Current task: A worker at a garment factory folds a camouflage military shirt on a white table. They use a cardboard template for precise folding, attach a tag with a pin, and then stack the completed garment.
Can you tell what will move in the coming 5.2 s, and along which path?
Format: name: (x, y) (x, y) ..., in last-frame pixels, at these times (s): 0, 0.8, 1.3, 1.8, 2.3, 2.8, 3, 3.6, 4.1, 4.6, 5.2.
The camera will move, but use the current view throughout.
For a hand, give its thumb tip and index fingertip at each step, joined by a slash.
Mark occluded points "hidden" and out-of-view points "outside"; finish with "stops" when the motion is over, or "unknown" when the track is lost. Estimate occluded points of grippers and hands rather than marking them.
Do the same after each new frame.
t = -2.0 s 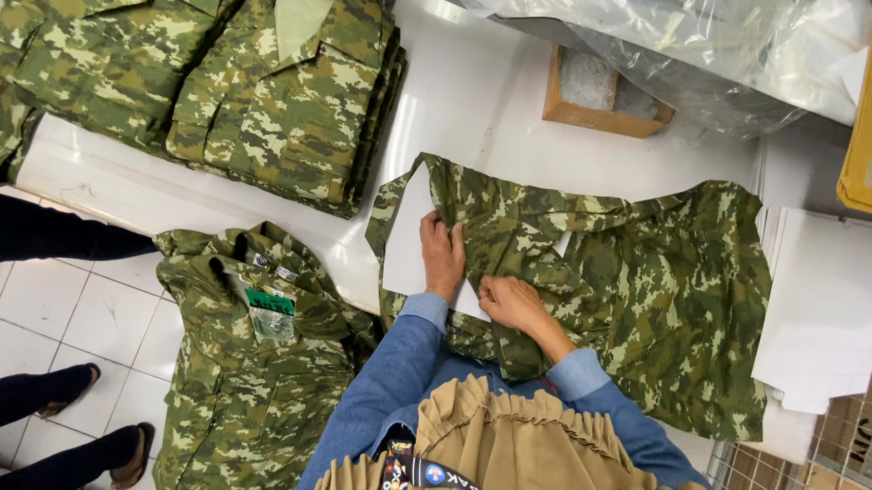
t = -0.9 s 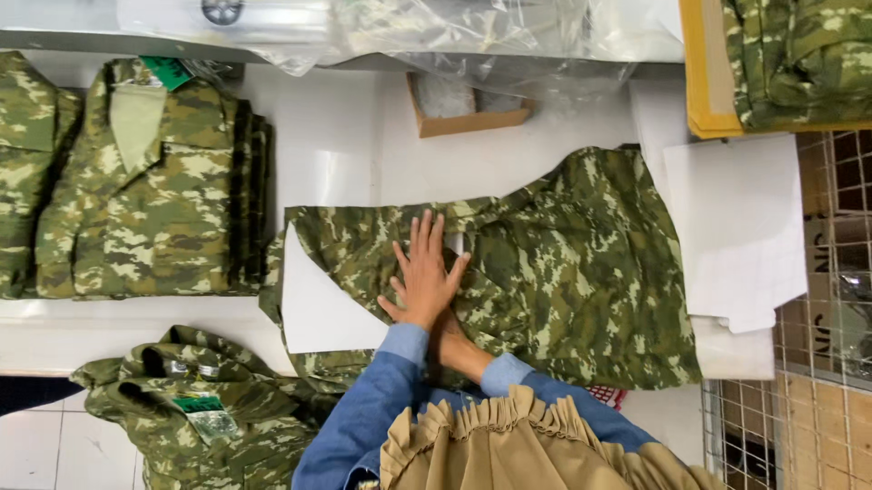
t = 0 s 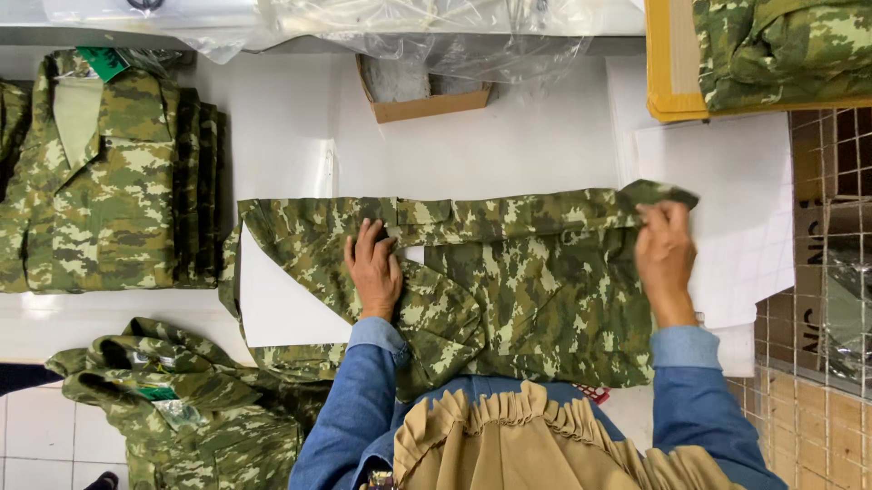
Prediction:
camouflage military shirt: (463, 286) (456, 290) (453, 294) (451, 288) (457, 290) (461, 303) (462, 296) (458, 303) (445, 309) (451, 315) (452, 298)
left hand: (386, 258)/(396, 248) (390, 261)/(382, 270) (390, 252)/(381, 270) (369, 295)/(365, 263) (368, 293)/(364, 262) (370, 297)/(364, 263) (373, 298)/(367, 263) (370, 301)/(363, 262) (352, 293)/(357, 264) (344, 358)/(351, 304) (339, 338)/(336, 318)
right hand: (651, 237)/(639, 222) (612, 231)/(600, 243) (402, 258)/(402, 223) (482, 232)/(488, 204) (613, 251)/(613, 233) (667, 221)/(681, 215) (497, 294)/(501, 260) (398, 395)/(396, 347) (491, 366)/(494, 351) (561, 440)/(550, 457) (528, 275)/(576, 266)

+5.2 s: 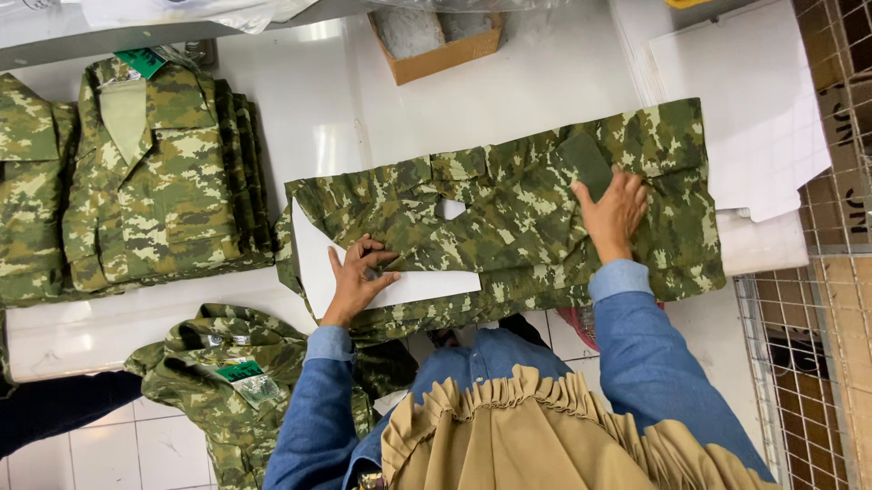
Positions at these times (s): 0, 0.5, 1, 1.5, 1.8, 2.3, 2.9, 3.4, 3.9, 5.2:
camouflage military shirt: (504, 225) (512, 229) (501, 241) (505, 238) (517, 227) (509, 236) (493, 242) (492, 222) (494, 210) (500, 203)
left hand: (402, 284)/(395, 266) (401, 271)/(388, 260) (383, 259)/(379, 266) (385, 263)/(375, 270) (385, 262)/(374, 265) (376, 264)/(375, 267) (367, 310)/(350, 277) (361, 294)/(358, 273) (363, 292)/(357, 281) (458, 264)/(434, 229)
right hand: (574, 188)/(618, 171) (591, 180)/(616, 153) (480, 211)/(495, 166) (453, 260)/(459, 230) (474, 346)/(493, 315) (489, 379)/(498, 369) (473, 159)/(451, 166) (522, 108)/(479, 126) (439, 257)/(483, 258) (432, 230)/(459, 241)

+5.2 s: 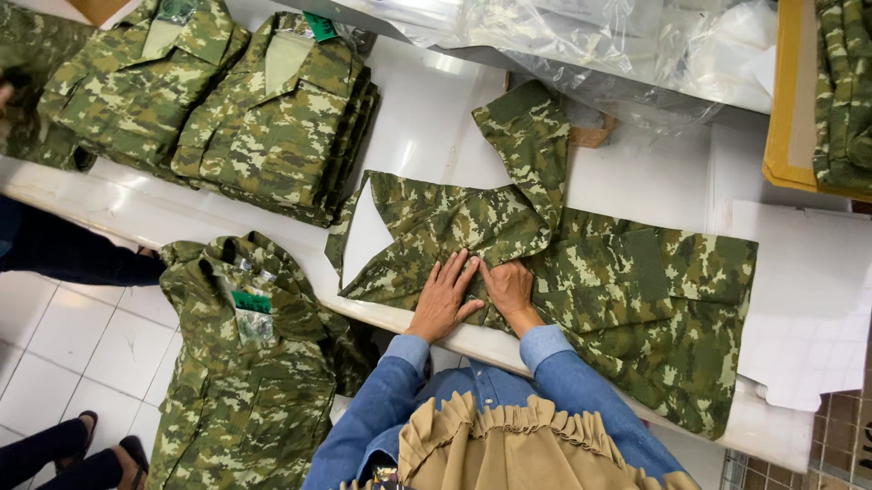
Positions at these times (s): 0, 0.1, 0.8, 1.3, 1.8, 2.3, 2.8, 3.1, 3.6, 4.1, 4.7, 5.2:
camouflage military shirt: (545, 272) (548, 272) (540, 279) (540, 274) (535, 289) (537, 287) (537, 286) (533, 285) (542, 288) (514, 267) (487, 249) (503, 249)
left hand: (485, 306)/(479, 265) (487, 306)/(484, 267) (484, 298)/(511, 297) (492, 298)/(489, 292) (479, 306)/(480, 295) (475, 301)/(479, 298) (475, 297)/(472, 297) (477, 296)/(471, 294) (483, 298)/(478, 272) (388, 287)/(371, 266) (363, 259)/(359, 258) (353, 252)/(347, 259)
right hand: (475, 267)/(492, 288) (478, 263)/(496, 288) (547, 362)/(567, 326) (728, 392)/(724, 382) (710, 395)/(727, 389) (728, 344)/(735, 364) (710, 318)/(724, 341) (738, 342)/(732, 349) (713, 318)/(737, 316) (572, 180)/(569, 181) (390, 251)/(404, 246) (389, 257)/(402, 246)

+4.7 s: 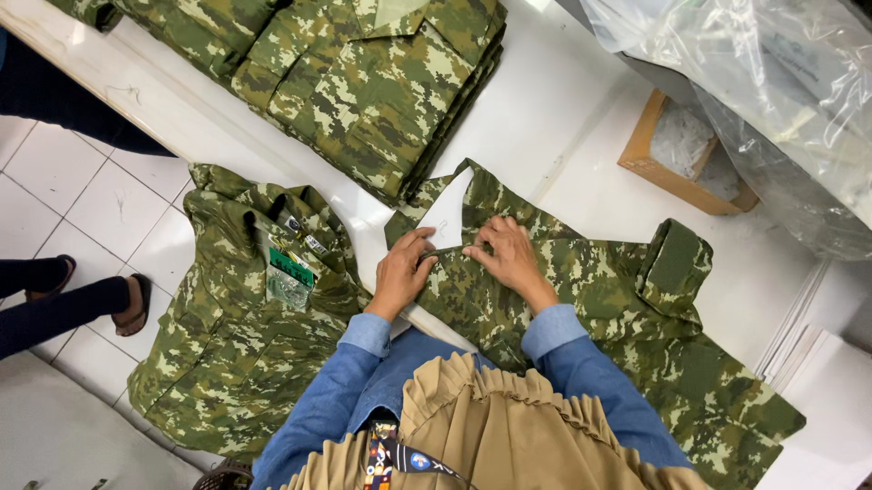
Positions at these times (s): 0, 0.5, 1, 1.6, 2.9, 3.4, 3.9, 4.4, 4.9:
camouflage military shirt: (579, 306) (595, 310) (602, 313) (608, 323) (601, 325) (617, 319) (600, 305) (577, 303) (574, 307)
small clear garment clip: hidden hidden hidden hidden hidden (477, 253) (472, 251) (459, 241) (459, 240)
left hand: (437, 265)/(433, 260) (428, 251)/(418, 255) (470, 218)/(458, 223) (465, 254)/(450, 257) (469, 256)/(462, 252) (471, 261)/(466, 258) (467, 253)/(463, 242) stops
right hand: (465, 258)/(480, 256) (462, 266)/(479, 256) (468, 267)/(474, 262) (472, 253)/(477, 255) (766, 228)/(766, 234) (480, 263)/(483, 260) (485, 261)/(482, 260) (468, 239)/(468, 240) (470, 241)/(469, 244)

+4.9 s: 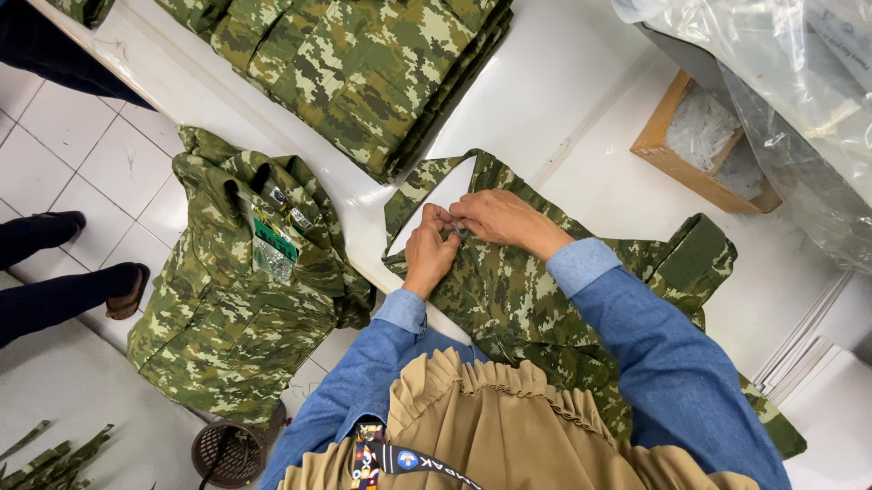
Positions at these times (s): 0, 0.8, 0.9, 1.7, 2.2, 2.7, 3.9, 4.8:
camouflage military shirt: (565, 306) (609, 326) (599, 333) (599, 338) (623, 347) (622, 344) (598, 330) (608, 346)
small clear garment clip: (452, 226) (476, 227) stops
left hand: (456, 243)/(450, 227) (502, 279)/(510, 247) (502, 275)/(512, 244) (545, 324)/(556, 322) (548, 324)/(573, 301) (579, 354)/(585, 330) (611, 402)/(638, 367) (605, 396)/(632, 344)
right hand: (463, 228)/(462, 231) (550, 296)/(563, 262) (591, 324)/(613, 297) (616, 389)/(631, 392) (700, 341)/(767, 325) (767, 330)/(790, 324) (694, 436)/(742, 441) (754, 461)/(821, 473)

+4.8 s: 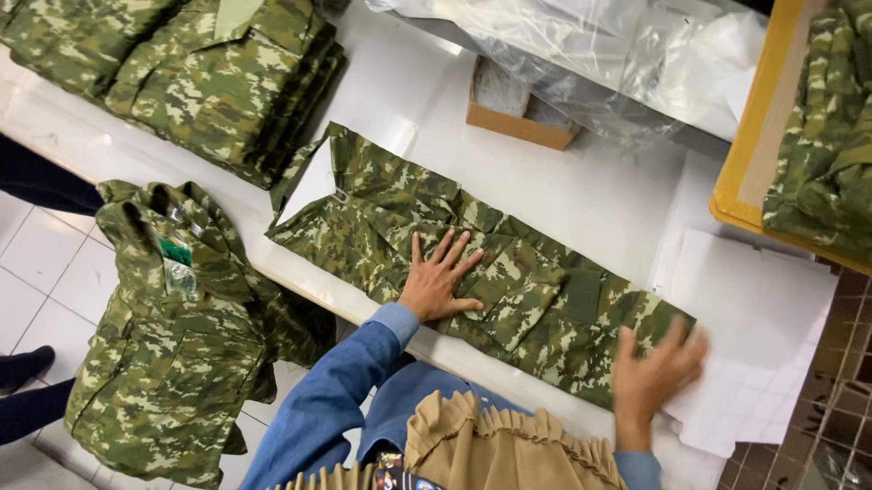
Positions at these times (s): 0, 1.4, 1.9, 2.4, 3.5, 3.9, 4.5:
camouflage military shirt: (470, 265) (354, 225) (368, 214) (368, 214) (419, 238) (427, 236) (443, 234)
left hand: (485, 315)/(484, 254) (422, 269)/(432, 258) (439, 251)/(433, 230) (371, 304)/(385, 294) (379, 211)/(381, 177) (387, 205)/(394, 172) (416, 188)/(413, 147)
right hand: (627, 334)/(678, 321) (303, 142)/(307, 142) (345, 234)/(347, 194) (336, 229)/(346, 193) (628, 358)/(620, 356) (552, 267)/(549, 268) (543, 425)/(561, 419)

